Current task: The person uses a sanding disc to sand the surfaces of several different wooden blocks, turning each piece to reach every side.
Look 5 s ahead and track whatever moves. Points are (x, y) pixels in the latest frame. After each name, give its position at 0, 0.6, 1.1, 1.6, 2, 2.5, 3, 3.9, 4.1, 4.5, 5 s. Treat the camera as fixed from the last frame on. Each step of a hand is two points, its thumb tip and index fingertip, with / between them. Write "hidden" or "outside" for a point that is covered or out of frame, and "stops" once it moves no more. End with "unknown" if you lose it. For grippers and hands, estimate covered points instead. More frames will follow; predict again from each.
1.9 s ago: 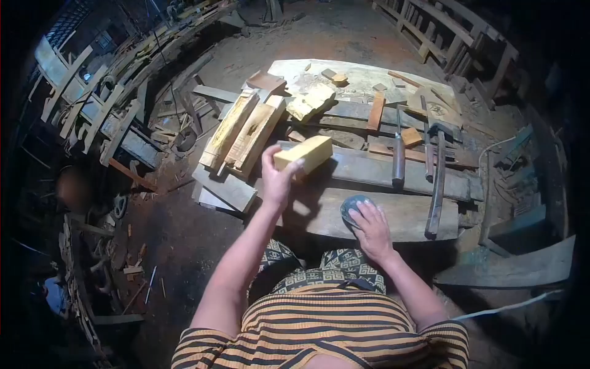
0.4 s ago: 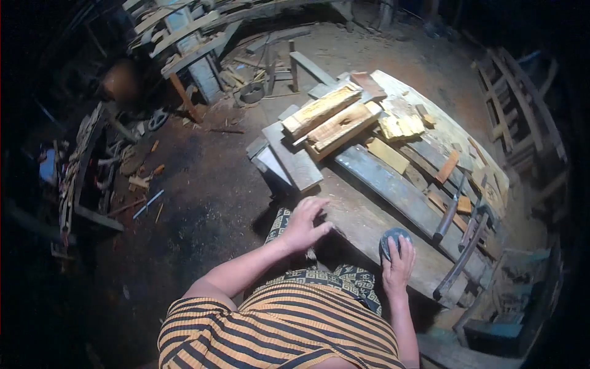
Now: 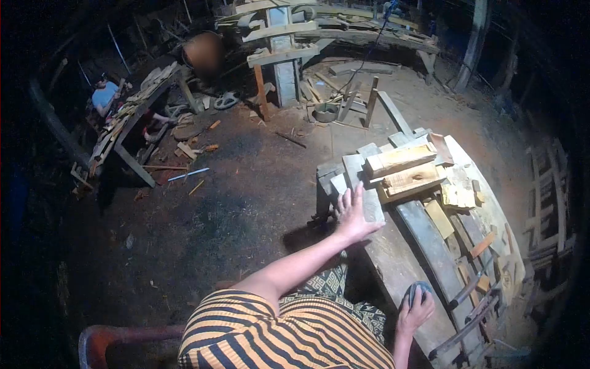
round dark sanding disc: (419, 295) (418, 295) (420, 296) (424, 269) (404, 258) (390, 254) (392, 254) (440, 240) (397, 250) (435, 251) (439, 242)
long flat wooden block with one grey face: (362, 185) (362, 185) (331, 196) (407, 252) (407, 250) (408, 248) (407, 247) (405, 248) (411, 247) (407, 248) (404, 249)
left hand: (380, 225)/(359, 182) (373, 220)/(355, 184) (321, 228)/(313, 194) (377, 236)/(398, 251) (376, 235)/(394, 249) (374, 232)/(393, 240) (372, 232)/(393, 242) (377, 234)/(396, 246) stops
right hand: (406, 301)/(419, 289) (406, 301)/(419, 289) (408, 301)/(419, 288) (410, 283)/(421, 265) (393, 266)/(396, 254) (380, 263)/(381, 250) (381, 262)/(382, 247) (431, 236)/(435, 227) (385, 259)/(388, 245) (424, 253)/(429, 242) (430, 237)/(435, 229)

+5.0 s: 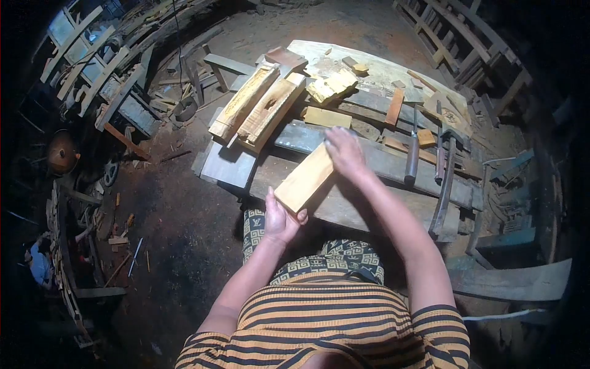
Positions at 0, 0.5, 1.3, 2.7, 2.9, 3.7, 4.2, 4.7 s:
round dark sanding disc: (341, 140) (342, 139) (295, 197) (312, 204) (360, 147) (305, 182) (320, 185) (313, 184)
long flat wooden block with one grey face: (311, 174) (311, 175) (315, 170) (321, 169) (320, 173) (316, 161) (319, 175) (318, 175)
left hand: (269, 187)/(297, 181) (269, 188)/(298, 183) (269, 190)/(296, 183) (270, 191)/(301, 186) (269, 189)/(303, 181) (283, 187)/(293, 186) (276, 181)/(295, 176) (267, 183)/(293, 177)
right hand: (327, 144)/(326, 132) (329, 145)/(328, 132) (296, 212)/(288, 202) (311, 220)/(303, 203) (347, 158)/(346, 144) (305, 200)/(295, 182) (316, 204)/(310, 187) (308, 203)/(300, 186)

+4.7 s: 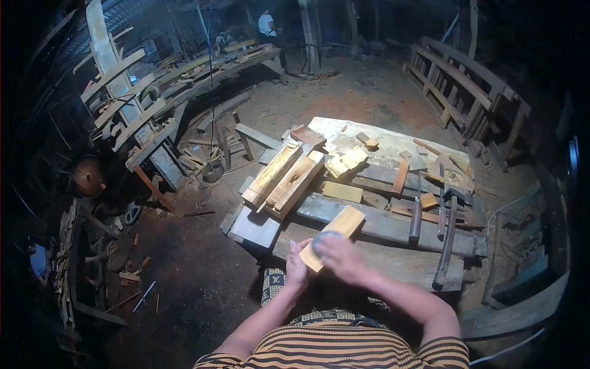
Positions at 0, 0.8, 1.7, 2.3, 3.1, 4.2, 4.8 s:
round dark sanding disc: (327, 244) (373, 209) (335, 241) (381, 199) (357, 233) (382, 249) (381, 245)
long flat wooden block with one grey face: (332, 238) (334, 238) (330, 237) (343, 230) (345, 247) (359, 229) (432, 206)
left hand: (290, 243)/(311, 240) (306, 246)/(311, 243) (288, 243)/(314, 241) (319, 244)/(318, 225) (329, 274)/(306, 227) (327, 244)/(330, 234) (434, 219)/(424, 210)
right hand: (323, 260)/(317, 246) (366, 204)/(364, 202) (328, 256)/(325, 244) (377, 199)/(373, 191) (352, 242)/(350, 232) (374, 266)/(376, 253) (375, 267)/(376, 259)

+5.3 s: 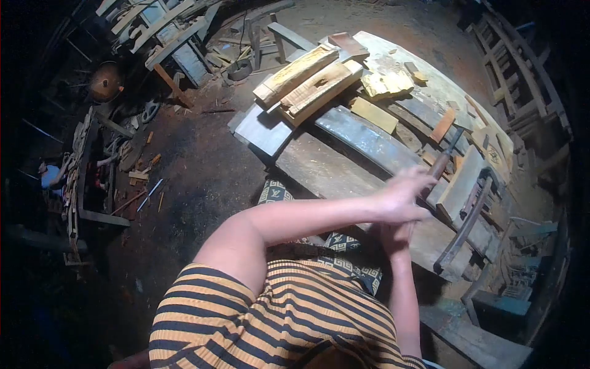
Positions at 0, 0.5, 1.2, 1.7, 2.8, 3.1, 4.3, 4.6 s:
round dark sanding disc: (398, 197) (396, 200) (287, 183) (342, 126) (310, 158) (306, 167) (331, 152) (339, 148)
left hand: (425, 215)/(433, 180) (291, 191)/(282, 162) (286, 222)/(284, 196) (244, 246)/(237, 243) (250, 229)/(249, 228) (260, 201)/(265, 195) (229, 218)/(221, 210) (224, 243)/(217, 237)
right hand: (383, 208)/(394, 190) (381, 211)/(389, 190) (282, 193)/(282, 187) (345, 117)/(349, 117) (326, 180)/(321, 164) (306, 178)/(304, 168) (271, 239)/(256, 230) (343, 168)/(336, 146)

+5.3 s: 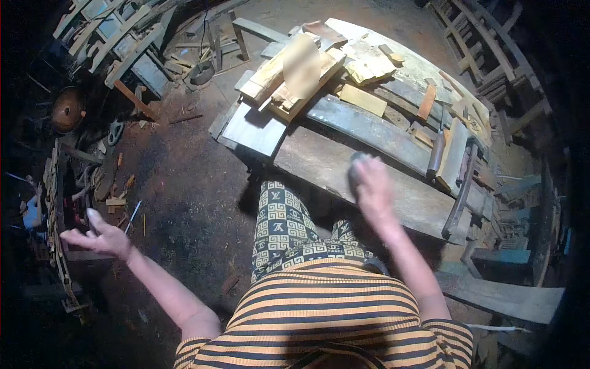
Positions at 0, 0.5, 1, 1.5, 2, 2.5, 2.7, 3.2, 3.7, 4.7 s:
round dark sanding disc: (362, 169) (320, 133) (294, 152) (357, 156) (384, 181) (386, 180) (385, 180) (383, 180) (383, 180) (326, 161)
short thick yellow wooden block: (363, 101) (363, 101) (363, 101) (363, 101) (363, 101) (365, 103) (366, 104) (361, 90) (217, 19) (334, 141)
left hand: (89, 208)/(66, 227) (269, 261)/(267, 251) (257, 250)/(250, 238) (273, 167)/(267, 145) (364, 101)/(347, 80) (361, 87)/(337, 83) (360, 87)/(336, 82) (360, 80)/(343, 83) (174, 43)/(181, 34) (298, 137)/(318, 135)
right hand: (362, 185)/(352, 165) (325, 146)/(314, 128) (303, 170)/(284, 155) (359, 183)/(349, 161) (380, 200)/(380, 178) (382, 199)/(381, 178) (380, 199)/(379, 179) (379, 200)/(376, 180) (378, 198)/(378, 174) (330, 184)/(313, 163)

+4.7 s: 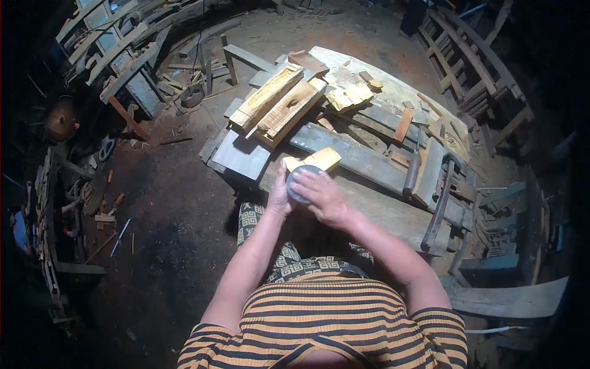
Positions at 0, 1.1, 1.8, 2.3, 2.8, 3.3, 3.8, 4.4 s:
round dark sanding disc: (305, 184) (335, 156) (315, 177) (322, 168) (318, 167) (306, 183) (309, 184) (342, 161)
short thick yellow wooden block: (313, 165) (312, 172) (316, 166) (314, 172) (313, 168) (316, 166) (317, 167) (318, 178)
left hand: (280, 162)/(299, 160) (279, 165)/(299, 163) (279, 163)/(299, 161) (282, 162)/(299, 165) (280, 163)/(295, 162) (285, 160)/(304, 164) (290, 163)/(311, 167) (296, 170)/(305, 171)
right hand: (309, 204)/(294, 185) (328, 161)/(324, 148) (306, 195)/(300, 180) (311, 185)/(311, 168) (308, 184)/(307, 167) (300, 200)/(294, 183) (305, 196)/(300, 181) (333, 168)/(331, 157)

